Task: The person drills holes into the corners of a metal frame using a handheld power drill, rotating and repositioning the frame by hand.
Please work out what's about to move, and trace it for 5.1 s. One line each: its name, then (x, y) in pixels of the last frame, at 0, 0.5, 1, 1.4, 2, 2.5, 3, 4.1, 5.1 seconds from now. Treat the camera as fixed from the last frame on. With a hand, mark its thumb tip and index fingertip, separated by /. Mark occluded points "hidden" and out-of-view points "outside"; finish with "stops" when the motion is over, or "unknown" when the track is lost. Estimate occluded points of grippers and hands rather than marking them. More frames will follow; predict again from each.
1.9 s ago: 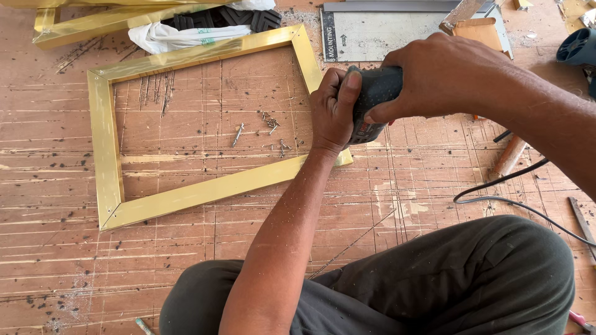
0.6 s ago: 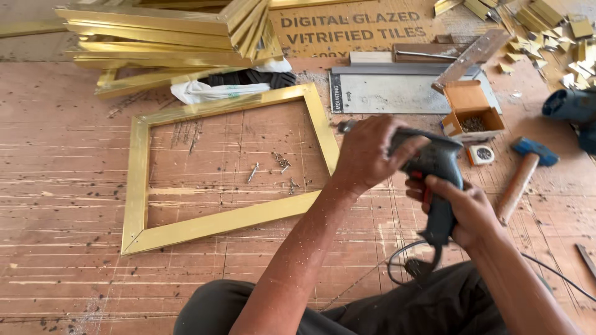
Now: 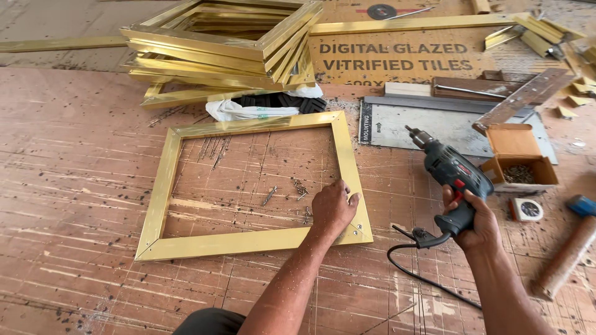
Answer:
dark teal corded power drill: (453, 173) (450, 181) (453, 188) (448, 188) (444, 176) (377, 147) (377, 144) (371, 151) (377, 154)
gold rectangular metal frame: (255, 184) (258, 188) (250, 218) (246, 239) (233, 240) stops
left hand: (359, 195)/(345, 191) (367, 191)/(338, 178) (359, 243)/(333, 210) (344, 308)/(321, 261) (332, 187)/(323, 175) (373, 187)/(360, 163) (382, 189)/(375, 163) (362, 107)/(375, 124) (360, 123)/(363, 139)
right hand: (466, 192)/(451, 185) (463, 202)/(450, 196) (476, 200)/(449, 198) (466, 198)/(444, 199) (458, 201)/(462, 191) (399, 162)/(409, 143) (397, 152)/(412, 141) (377, 163)/(394, 153) (381, 170)/(404, 153)

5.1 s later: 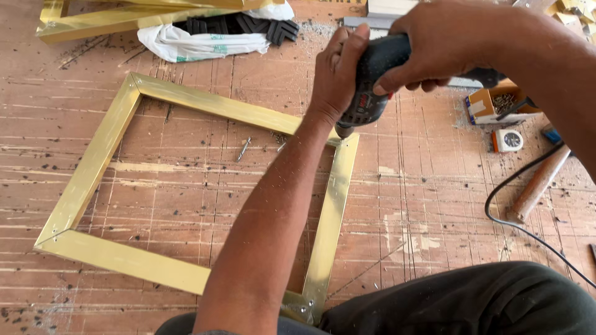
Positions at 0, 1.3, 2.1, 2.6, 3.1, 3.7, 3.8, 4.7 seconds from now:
left hand: (360, 31)/(358, 56) (369, 34)/(367, 57) (369, 39)/(364, 59) (367, 36)/(362, 59) (368, 38)/(363, 58) (365, 37)/(362, 61) (366, 38)/(361, 60) (370, 41)/(366, 61)
right hand: (384, 94)/(409, 71) (389, 99)/(418, 70) (388, 100)/(414, 66) (386, 98)/(415, 70) (378, 96)/(413, 65) (379, 96)/(412, 66) (379, 98)/(411, 64) (385, 99)/(415, 58)

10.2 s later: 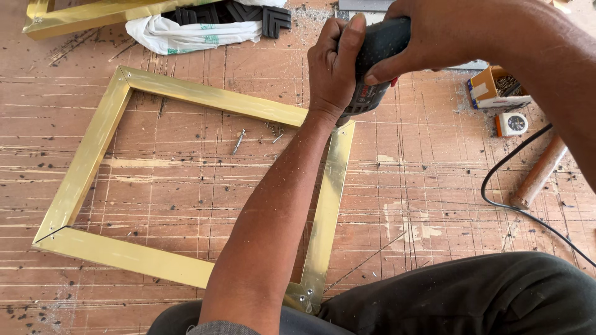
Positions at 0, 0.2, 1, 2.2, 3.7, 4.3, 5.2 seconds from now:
dark teal corded power drill: (375, 61) (376, 60) (377, 61) (375, 60) (381, 51) (397, 69) (396, 70)
left hand: (354, 29)/(356, 47) (356, 28)/(357, 45) (356, 28)/(357, 46) (353, 28)/(355, 46) (348, 39)/(356, 49) (369, 45)/(372, 65) (372, 55)/(376, 62)
right hand: (378, 87)/(408, 48) (377, 87)/(407, 48) (376, 88)/(410, 51) (375, 86)/(405, 48) (396, 81)/(413, 28) (400, 87)/(431, 68) (401, 92)/(425, 56)

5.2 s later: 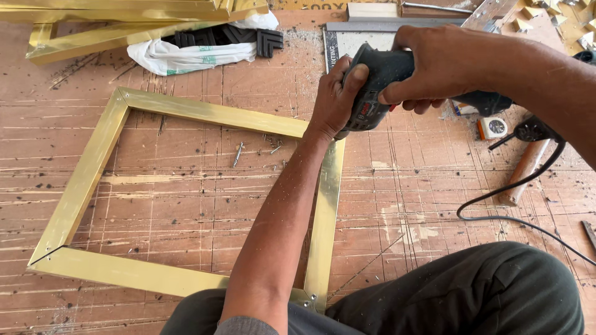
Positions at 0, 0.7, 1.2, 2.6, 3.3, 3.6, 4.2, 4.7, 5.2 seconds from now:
left hand: (360, 71)/(363, 77) (367, 78)/(364, 86) stops
right hand: (388, 103)/(407, 70) (384, 111)/(409, 87) (383, 111)/(406, 85) stops

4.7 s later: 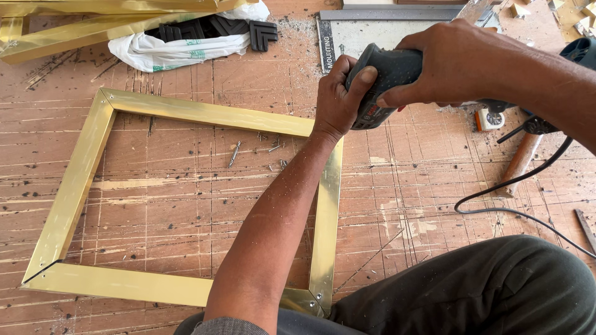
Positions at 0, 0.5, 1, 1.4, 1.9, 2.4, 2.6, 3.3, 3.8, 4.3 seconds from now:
dark teal corded power drill: (386, 80) (389, 81) (392, 83) (393, 83) (391, 82) (389, 84) (386, 83) (392, 78) (395, 78) (467, 161)
left hand: (370, 73)/(362, 79) (373, 73)/(364, 80) (376, 76)/(367, 81) (377, 77)/(367, 81) (376, 77)/(366, 81) (375, 77)/(366, 81) (372, 75)/(362, 82) (375, 68)/(367, 75) (377, 64)/(370, 74) (529, 157)/(474, 120)
right hand: (388, 106)/(411, 74) (390, 107)/(410, 74) (392, 111)/(414, 71) (392, 110)/(414, 67) (393, 110)/(413, 69) (389, 110)/(410, 69) (387, 110)/(409, 78) (396, 106)/(415, 76) (395, 107)/(419, 75) (461, 198)/(465, 173)

